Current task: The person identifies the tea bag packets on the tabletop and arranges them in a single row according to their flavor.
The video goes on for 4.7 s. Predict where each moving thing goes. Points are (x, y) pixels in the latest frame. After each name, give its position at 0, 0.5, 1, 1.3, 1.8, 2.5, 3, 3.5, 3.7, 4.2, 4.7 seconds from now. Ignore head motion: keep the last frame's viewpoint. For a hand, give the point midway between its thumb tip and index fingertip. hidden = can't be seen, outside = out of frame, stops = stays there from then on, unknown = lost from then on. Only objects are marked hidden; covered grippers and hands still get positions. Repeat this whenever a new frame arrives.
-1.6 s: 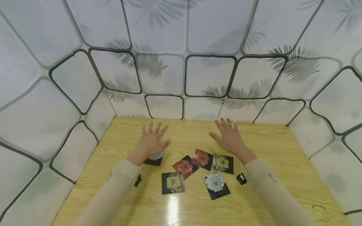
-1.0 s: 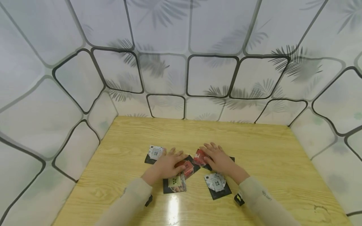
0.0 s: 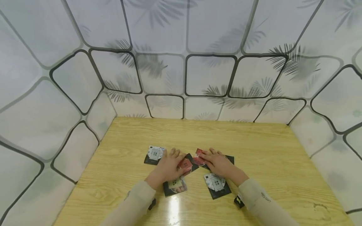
red and black tea packet: (186, 164) (185, 158) (184, 155) (183, 155) (181, 149) (173, 142) (162, 139) (153, 135) stops
left hand: (188, 161) (179, 157) (181, 153) (182, 153) (180, 148) (171, 140) (161, 137) (151, 133) stops

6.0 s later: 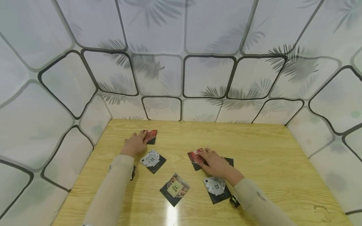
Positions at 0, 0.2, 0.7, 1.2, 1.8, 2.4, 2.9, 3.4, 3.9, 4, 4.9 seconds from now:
red and black tea packet: (198, 159) (198, 159) (194, 156) (186, 152) (179, 149) (173, 146) (170, 143) (166, 140) (164, 138) stops
right hand: (198, 159) (197, 158) (192, 156) (183, 152) (177, 148) (171, 145) (167, 142) (164, 139) (162, 137) stops

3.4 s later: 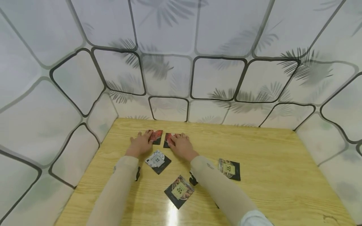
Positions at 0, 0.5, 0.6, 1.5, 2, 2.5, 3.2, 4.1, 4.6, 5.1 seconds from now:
white and black tea packet: (222, 194) (222, 194) (222, 194) (222, 194) (222, 194) (222, 194) (222, 194) (222, 194) (219, 191) (213, 186)
right hand: (170, 140) (167, 138) (167, 138) (168, 137) (177, 142) (188, 155) (209, 175) (218, 190) (215, 188) (212, 183)

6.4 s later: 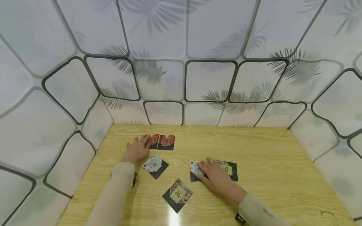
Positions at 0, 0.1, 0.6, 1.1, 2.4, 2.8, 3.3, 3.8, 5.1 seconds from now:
white and black tea packet: (200, 171) (199, 170) (197, 166) (194, 163) (190, 155) (189, 153) (187, 150) (186, 148) hidden
right hand: (197, 170) (197, 168) (195, 165) (192, 161) (188, 154) (187, 152) (185, 148) (184, 146) unknown

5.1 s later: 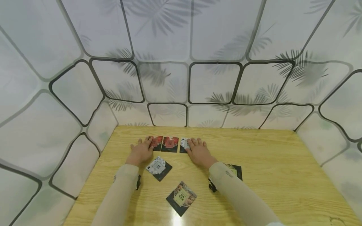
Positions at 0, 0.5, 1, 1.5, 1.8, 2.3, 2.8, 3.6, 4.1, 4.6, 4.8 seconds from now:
white and black tea packet: (159, 169) (159, 169) (159, 169) (159, 169) (159, 169) (160, 169) (167, 168) (183, 167) (192, 166) (204, 164) (206, 162)

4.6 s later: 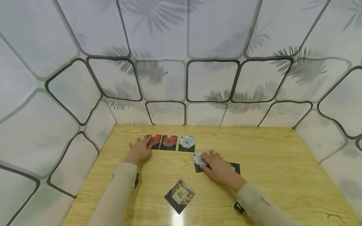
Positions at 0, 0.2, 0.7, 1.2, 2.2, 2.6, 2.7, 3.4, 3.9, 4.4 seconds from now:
white and black tea packet: (202, 162) (204, 160) (206, 153) (206, 149) stops
right hand: (201, 161) (203, 159) (204, 152) (205, 147) unknown

